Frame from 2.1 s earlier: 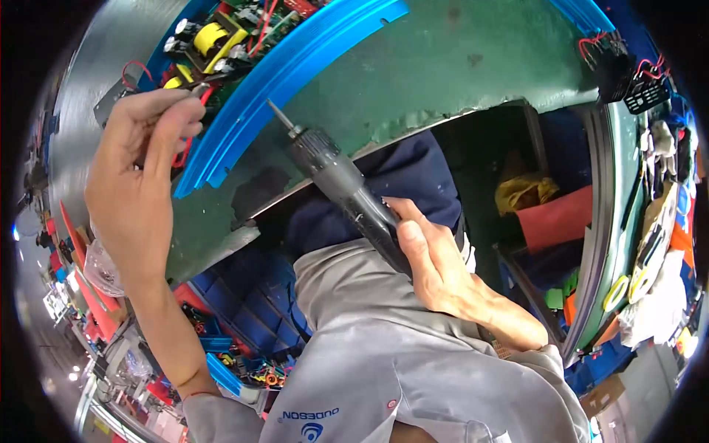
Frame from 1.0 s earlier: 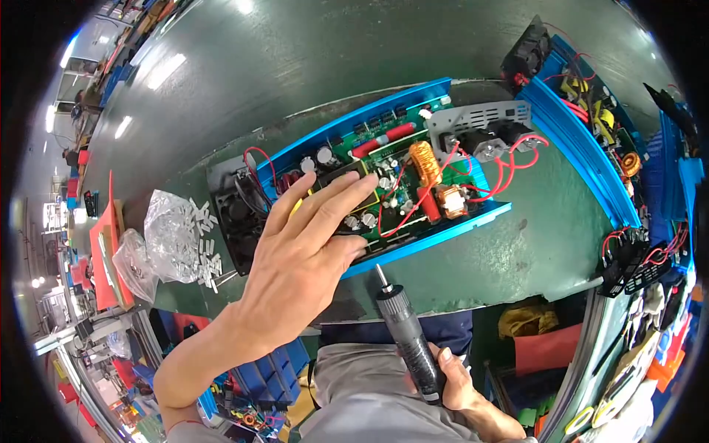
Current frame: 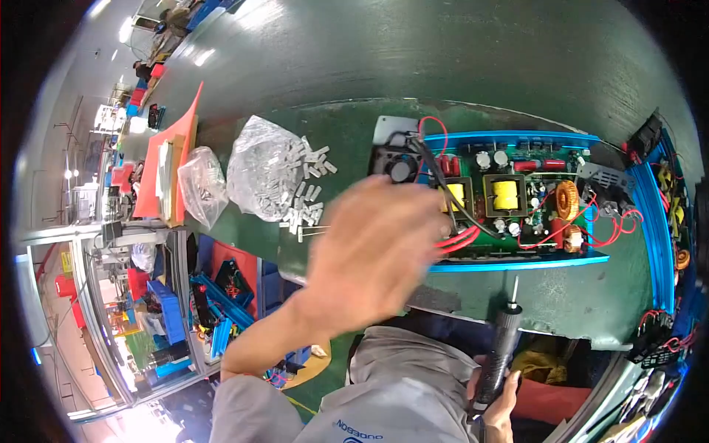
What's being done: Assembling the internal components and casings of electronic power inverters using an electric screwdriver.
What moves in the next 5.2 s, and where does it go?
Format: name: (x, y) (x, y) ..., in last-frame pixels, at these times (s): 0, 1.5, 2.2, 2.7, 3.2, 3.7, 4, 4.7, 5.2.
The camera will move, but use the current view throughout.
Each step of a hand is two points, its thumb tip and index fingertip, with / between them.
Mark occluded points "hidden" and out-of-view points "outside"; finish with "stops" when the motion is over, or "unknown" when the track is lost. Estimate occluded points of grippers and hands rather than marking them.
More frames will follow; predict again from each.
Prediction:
black electric screwdriver: (498, 352) (454, 329) (439, 352) (447, 350) (467, 348) (560, 347) (553, 347) (535, 342) (461, 335)
black twin-fan end panel: (397, 164) (397, 164) (397, 164) (397, 164) (397, 164) (510, 281) (516, 166) (428, 156) (428, 156)
left hand: (411, 248)/(423, 223) (450, 253)/(455, 245) (455, 257)/(452, 248) (439, 283)/(454, 260) (392, 249)/(393, 215) (437, 289)/(468, 284) (477, 180)/(489, 136) (320, 170)/(319, 159) (374, 233)/(385, 220)
right hand: (518, 370)/(472, 360) (480, 354)/(442, 354) (478, 367)/(410, 369) (476, 371)/(425, 367) (486, 373)/(457, 358) (536, 369)/(546, 346) (528, 369)/(537, 345) (499, 371)/(509, 354) (462, 374)/(463, 349)

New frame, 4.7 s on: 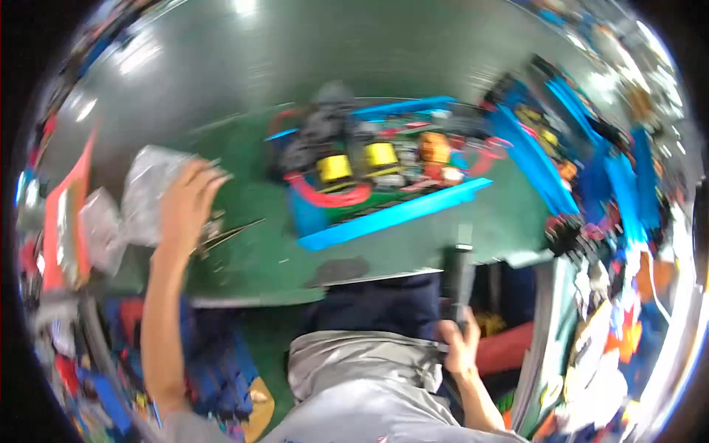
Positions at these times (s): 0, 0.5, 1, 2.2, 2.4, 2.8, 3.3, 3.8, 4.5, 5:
black electric screwdriver: (460, 288) (392, 304) (377, 300) (369, 299) (370, 301) (367, 300) (363, 300) (363, 299) (379, 315) (383, 318)
open blue inverter: (382, 168) (382, 168) (375, 176) (371, 183) (373, 183) (372, 182) (373, 182) (369, 179) (387, 171) (385, 178)
left hand: (216, 184)/(214, 174) (278, 219)/(284, 208) (296, 204)/(301, 198) (301, 205)/(306, 200) (302, 205)/(307, 200) (302, 206)/(307, 200) (297, 203)/(303, 197) (294, 202)/(302, 196) (314, 254)/(332, 225) (333, 259)/(341, 227)
right hand: (440, 325)/(441, 309) (407, 336)/(395, 319) (399, 325)/(383, 310) (392, 326)/(376, 313) (396, 327)/(377, 313) (391, 325)/(371, 313) (390, 324)/(366, 316) (389, 324)/(363, 319) (418, 325)/(372, 350) (416, 342)/(365, 359)

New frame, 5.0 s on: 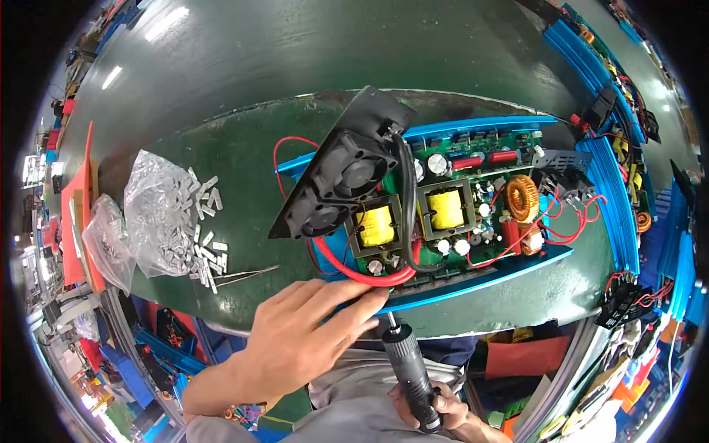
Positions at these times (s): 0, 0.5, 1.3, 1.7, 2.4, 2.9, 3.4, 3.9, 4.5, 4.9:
black electric screwdriver: (410, 371) (406, 370) (443, 350) (480, 351) (544, 319) (591, 319) stops
open blue inverter: (443, 210) (444, 209) (469, 223) (469, 223) (449, 194) (452, 222) (464, 231) (458, 207) stops
black twin-fan end panel: (338, 172) (338, 172) (336, 171) (317, 182) (371, 269) (550, 296) (602, 252) (603, 210) stops
metal tweezers: (244, 275) (244, 275) (244, 275) (244, 275) (244, 275) (244, 275) (244, 275) (244, 275) (232, 284) (214, 286)
left hand: (362, 326)/(377, 295) (352, 322)/(373, 289) (350, 221)/(329, 169) (360, 113)/(327, 117) (389, 169)/(348, 198) (452, 291)/(450, 302) (403, 305)/(389, 297) (366, 308)/(353, 307) (221, 298)/(214, 295) (208, 291)/(212, 276)
right hand: (438, 400)/(385, 392) (448, 381)/(383, 385) (456, 367)/(432, 358) (492, 369)/(459, 352) (518, 358)/(548, 326) (521, 331)/(576, 280) (578, 288)/(605, 267) (589, 272)/(618, 240) (219, 173)/(216, 164) (226, 197)/(219, 177)

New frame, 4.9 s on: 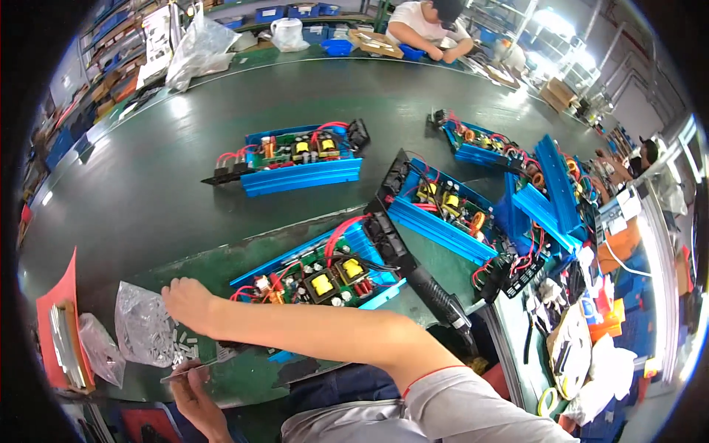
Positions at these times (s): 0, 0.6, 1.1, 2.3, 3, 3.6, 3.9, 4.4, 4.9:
black electric screwdriver: (441, 301) (441, 301) (441, 301) (375, 362) (393, 371) (389, 371) (386, 377) (383, 370) (388, 376)
metal tweezers: (188, 371) (298, 335) (301, 336) (302, 305) (331, 331) (336, 330) (332, 332) (351, 312) (359, 338)
left hand: (185, 372)/(186, 364) (300, 342)/(297, 329) (310, 339)/(306, 333) (315, 302)/(309, 293) (336, 328)/(335, 317) (341, 327)/(344, 309) (338, 327)/(341, 316) (341, 324)/(344, 306) (344, 337)/(342, 316)
right hand: (185, 317)/(178, 303) (356, 339)/(346, 333) (394, 325)/(395, 310) (388, 390)/(381, 375) (423, 366)/(387, 396) (423, 369)/(389, 393) (419, 380)/(391, 402) (402, 391)/(396, 396) (409, 388)/(394, 399)

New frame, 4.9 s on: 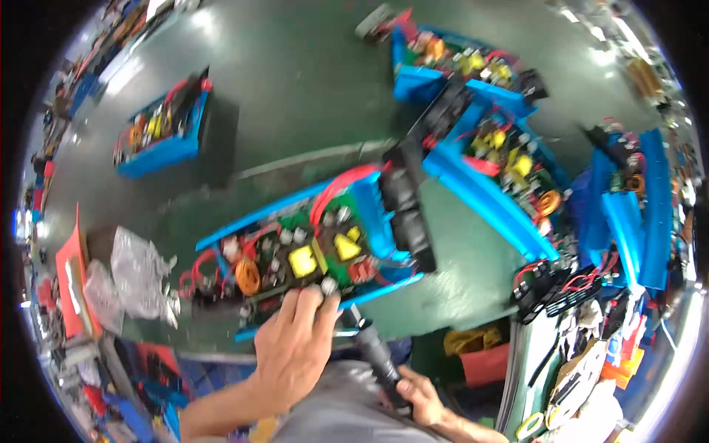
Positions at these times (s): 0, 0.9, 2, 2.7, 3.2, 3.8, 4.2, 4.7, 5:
black electric screwdriver: (380, 360) (366, 345) (468, 291) (469, 305) (465, 282) (459, 254) stops
open blue inverter: (164, 131) (164, 131) (134, 149) (119, 138) (85, 259) (47, 311) (63, 305) (74, 293) (74, 293)
open blue inverter: (463, 69) (463, 69) (463, 69) (463, 69) (463, 69) (463, 69) (463, 69) (463, 69) (252, 66)
metal tweezers: (343, 332) hidden hidden (97, 182) (68, 289) (99, 245) (136, 208) (203, 157) (242, 107)
left hand: (328, 324)/(330, 299) (327, 321)/(334, 303) (124, 163)/(136, 168) (100, 186)/(106, 204) (73, 293)/(80, 304) (72, 180)/(65, 161) (55, 309)/(58, 305) (208, 153)/(220, 178) (254, 94)/(273, 131)
right hand: (396, 384)/(381, 382) (395, 374)/(373, 383) (448, 348)/(463, 325) (453, 345)/(459, 339) (460, 298)/(492, 277) (452, 295)/(471, 273) (347, 40)/(351, 37) (331, 22)/(335, 19) (332, 40)/(349, 34)

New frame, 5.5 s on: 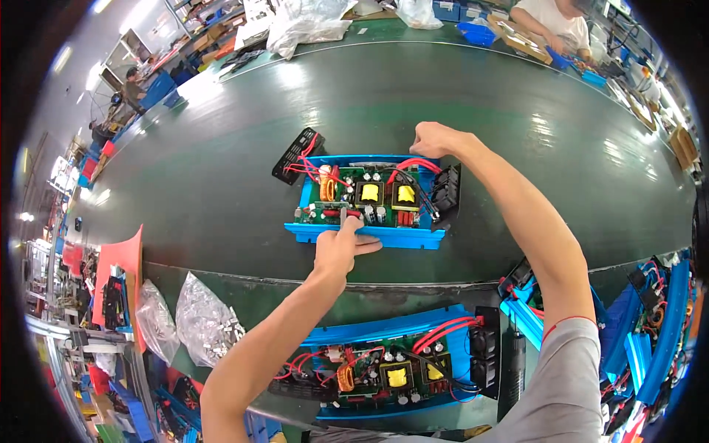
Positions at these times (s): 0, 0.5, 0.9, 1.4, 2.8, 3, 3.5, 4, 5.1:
open blue inverter: (368, 202) (349, 188) (320, 335) (316, 349) (331, 353) (328, 363) (308, 357) (321, 351) (473, 288)
metal tweezers: (342, 218) (255, 233) hidden hidden hidden hidden hidden hidden (447, 354)
small screw: (435, 144) (473, 133) outside hidden outside hidden hidden hidden hidden
left hand: (357, 219)/(363, 238) (271, 250)/(276, 266) (233, 376)/(240, 366) (259, 380)/(249, 370) (252, 384)/(259, 375) (253, 394)/(256, 390) (244, 379)/(251, 381) (251, 378)/(257, 372) (465, 367)/(452, 376)
right hand: (413, 148)/(417, 147) (477, 145)/(464, 139) outside outside outside outside outside outside (558, 351)/(564, 333)

